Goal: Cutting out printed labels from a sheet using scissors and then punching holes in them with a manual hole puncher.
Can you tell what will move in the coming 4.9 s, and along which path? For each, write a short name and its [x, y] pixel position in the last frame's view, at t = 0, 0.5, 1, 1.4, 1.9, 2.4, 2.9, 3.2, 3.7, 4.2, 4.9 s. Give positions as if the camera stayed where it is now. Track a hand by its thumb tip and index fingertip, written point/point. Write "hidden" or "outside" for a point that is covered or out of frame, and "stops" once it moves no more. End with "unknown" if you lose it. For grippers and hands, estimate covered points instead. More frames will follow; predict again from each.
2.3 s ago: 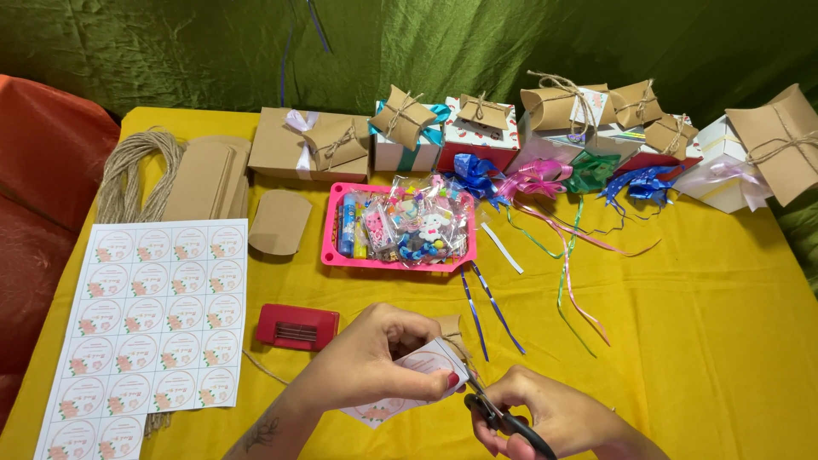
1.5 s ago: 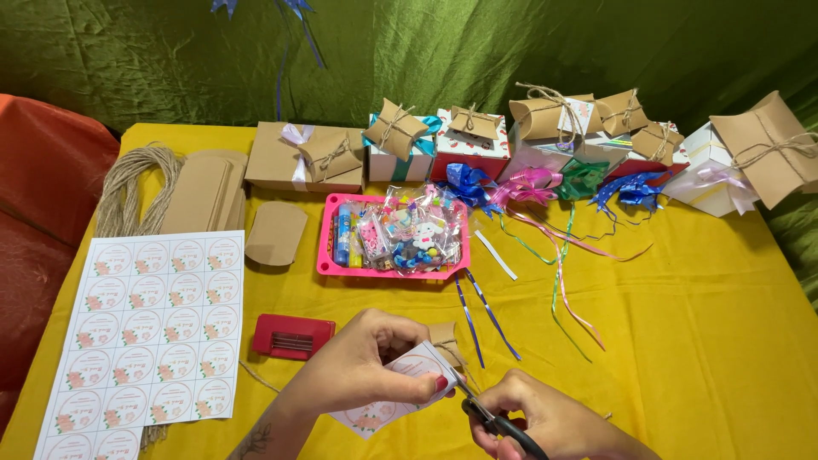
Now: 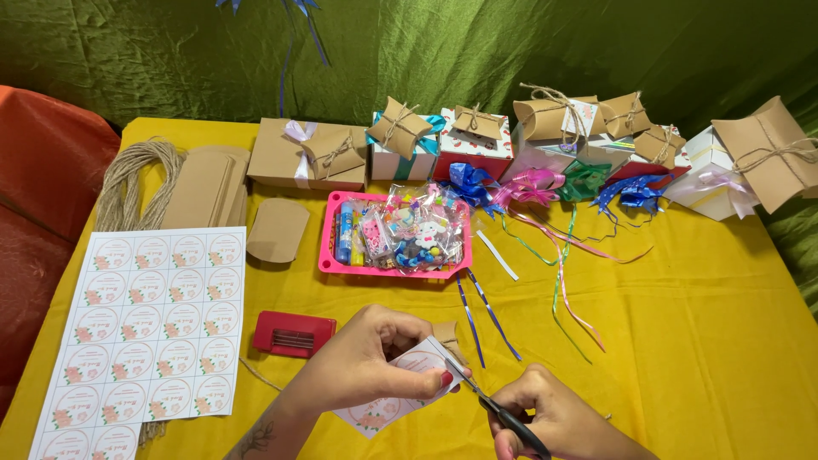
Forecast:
black-handled scissors: [493, 408] [492, 410] [492, 409] [495, 408] [502, 409] [499, 410] [498, 409] [496, 410] [498, 410] [497, 398] [527, 294]
printed floral label: [412, 378] [410, 386] [416, 387] [422, 394] [427, 402] [427, 406] [425, 406] [428, 411] [429, 408] [423, 396] [430, 328]
left hand: [448, 381]/[448, 376] [450, 391]/[446, 389] [455, 393]/[437, 395] [461, 393]/[444, 393] [461, 370]/[419, 400] [458, 381]/[406, 395] [457, 381]/[404, 396] [461, 389]/[422, 413] [462, 383]/[418, 405] [462, 363]/[411, 373] [434, 308]/[433, 288]
right hand: [481, 451]/[511, 449] [486, 451]/[515, 445] [482, 454]/[513, 444] [483, 452]/[515, 442] [502, 454]/[522, 444] [503, 445]/[518, 445] [500, 444]/[518, 447] [500, 447]/[519, 446] [497, 444]/[517, 442] [478, 425]/[508, 435] [497, 304]/[491, 315]

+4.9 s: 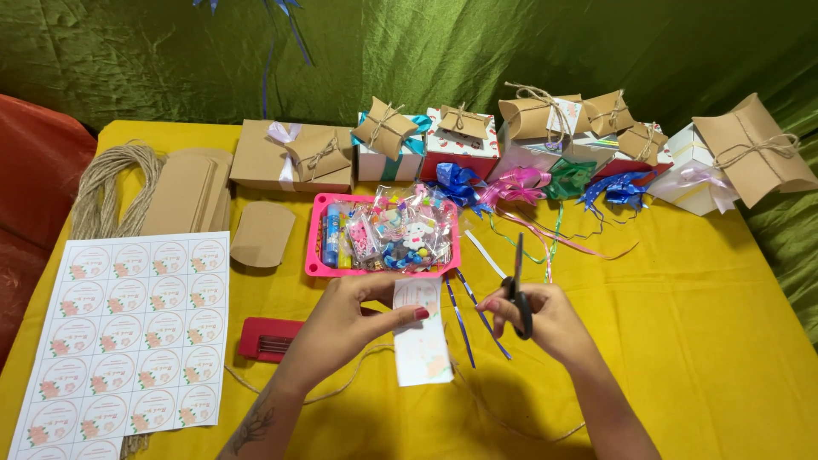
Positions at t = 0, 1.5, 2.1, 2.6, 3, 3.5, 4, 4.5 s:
black-handled scissors: [516, 293] [477, 387] [478, 390] [478, 392] [479, 392] [477, 384] [475, 378] [475, 377]
printed floral label: [419, 330] [447, 323] [448, 328] [449, 333] [448, 332] [440, 326] stops
left hand: [423, 309]/[421, 289] [457, 343]/[455, 303] [460, 353]/[460, 316] [461, 355]/[462, 321] [460, 353]/[461, 320] [460, 345]/[459, 309] [458, 341]/[457, 305] [456, 340]/[455, 303]
right hand: [486, 303]/[481, 315] [469, 421]/[450, 421] [461, 424]/[456, 426] [460, 426]/[456, 428] [465, 424]/[457, 430] [466, 413]/[456, 426] [462, 405]/[460, 427] [461, 402]/[466, 426]

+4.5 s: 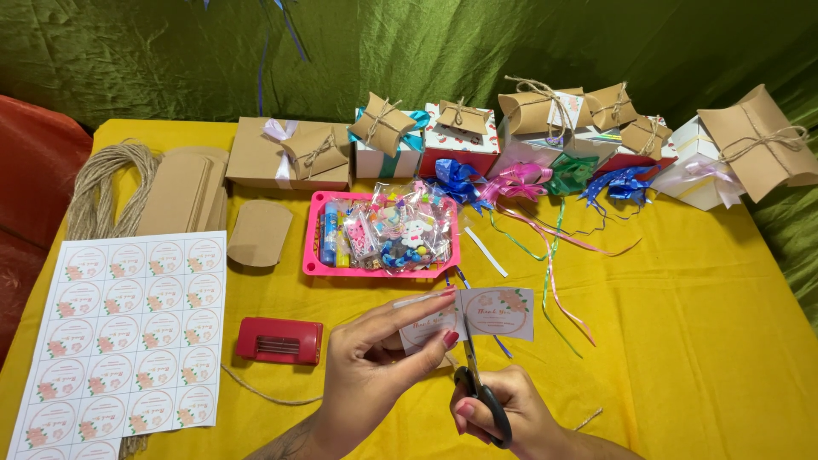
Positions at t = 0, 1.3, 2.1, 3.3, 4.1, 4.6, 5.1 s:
black-handled scissors: [473, 376] [479, 374] [485, 374] [499, 375] [526, 377] [546, 355] [545, 281]
printed floral label: [431, 322] [435, 328] [441, 333] [448, 337] [450, 338] [451, 334] [417, 296]
printed floral label: hidden hidden hidden hidden hidden [495, 305] [504, 337]
left hand: [452, 340]/[451, 302] [458, 346]/[458, 308] [464, 350]/[463, 314] [468, 354]/[469, 319] [471, 355]/[471, 319] [474, 354]/[473, 316] [411, 307]/[431, 275]
right hand: [459, 402]/[464, 425] [461, 401]/[470, 425] [464, 400]/[472, 424] [468, 397]/[475, 421] [471, 395]/[475, 417] [474, 389]/[476, 413] [533, 312]/[531, 311]

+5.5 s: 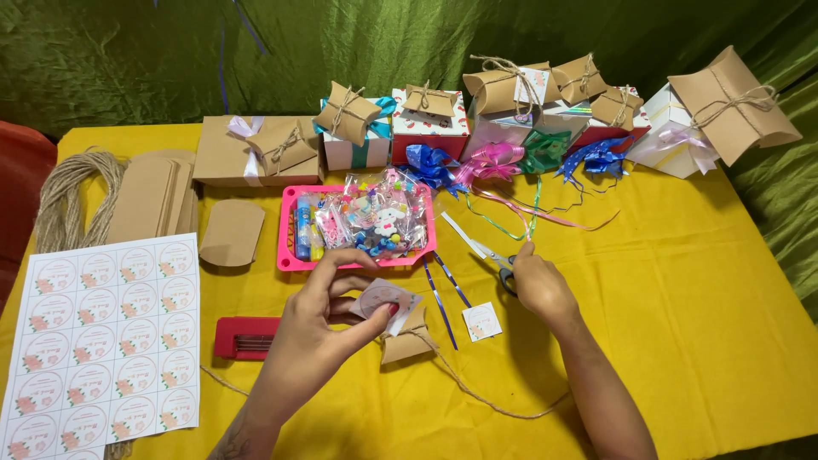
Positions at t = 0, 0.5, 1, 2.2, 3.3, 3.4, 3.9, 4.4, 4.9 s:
black-handled scissors: [501, 263] [448, 266] stops
red hole puncher: [245, 339] [245, 339] [231, 328] [416, 299] [427, 320] [434, 319] stops
printed floral label: [386, 305] [281, 292] [270, 281] [376, 301] [407, 334] [407, 340] [411, 337] [418, 332] [414, 346]
left hand: [390, 311]/[376, 273] [282, 300]/[277, 278] [277, 289]/[251, 254] [389, 325]/[391, 302] [420, 339]/[407, 325] [421, 343]/[409, 328] [425, 347]/[404, 324] [418, 339]/[408, 312] [418, 353]/[411, 337]
right hand: [536, 277]/[527, 269] [440, 301]/[459, 296] [307, 343]/[330, 321] [492, 288]/[458, 280] [462, 383]/[493, 321] [460, 390]/[493, 323] [456, 399]/[492, 329] [458, 392]/[498, 329] [450, 415]/[495, 341]

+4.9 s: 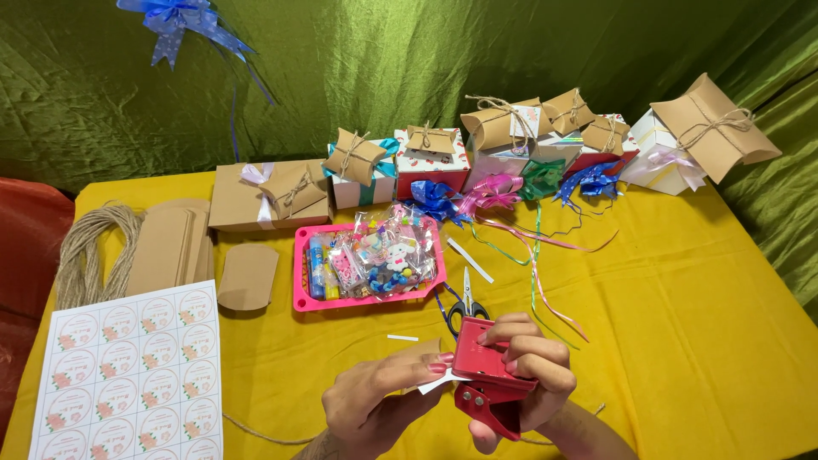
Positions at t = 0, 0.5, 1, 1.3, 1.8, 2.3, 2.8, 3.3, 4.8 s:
red hole puncher: [492, 373] [494, 377] [496, 381] [506, 398] [504, 403] [505, 403] [503, 403] [501, 405] [448, 378]
printed floral label: [440, 381] [447, 389] [454, 409] [472, 450] [470, 452] [471, 451] [469, 445] [467, 443] [423, 330]
left hand: [444, 387]/[437, 373] [446, 395]/[441, 382] [442, 412]/[446, 396] outside/[470, 452] outside/[460, 453] outside/[457, 451] outside/[466, 459] [443, 459]/[463, 458] [414, 324]/[382, 318]
right hand: [480, 447]/[516, 370] [489, 454]/[521, 367] [479, 437]/[523, 380] [529, 436]/[537, 431] [541, 452]/[542, 452] [542, 457]/[539, 449] [544, 443]/[528, 432] [530, 443]/[528, 447] [409, 327]/[405, 310]

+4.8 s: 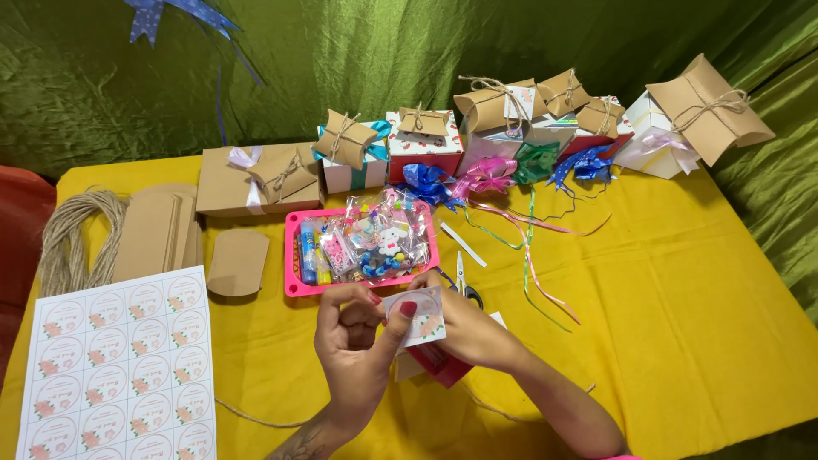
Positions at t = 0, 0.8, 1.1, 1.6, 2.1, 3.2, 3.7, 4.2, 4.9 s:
red hole puncher: [442, 363] [373, 408] [350, 374] [359, 386] [288, 333] [279, 334] stops
printed floral label: [417, 316] [416, 265] [452, 326] [460, 339] [462, 340] [458, 347] [451, 350] [446, 344] [439, 365]
length of jute twine: [266, 423] [266, 423] [266, 423] [266, 423] [266, 423] [353, 408] [354, 403] [423, 352] [418, 349]
left hand: [407, 310]/[375, 303] [412, 304]/[393, 256] [443, 356]/[442, 324] [389, 420]/[357, 341] [316, 358]/[261, 301] [275, 380]/[244, 362] [257, 385]/[231, 352] [411, 346]/[416, 343] [417, 362]/[419, 354]
right hand: [402, 313]/[399, 296] [369, 373]/[359, 344] [459, 325]/[454, 318] [460, 334]/[456, 337] [462, 336]/[458, 338] [457, 340]/[455, 342] [452, 346]/[450, 345] [449, 327]/[445, 345] [440, 349]/[440, 366]

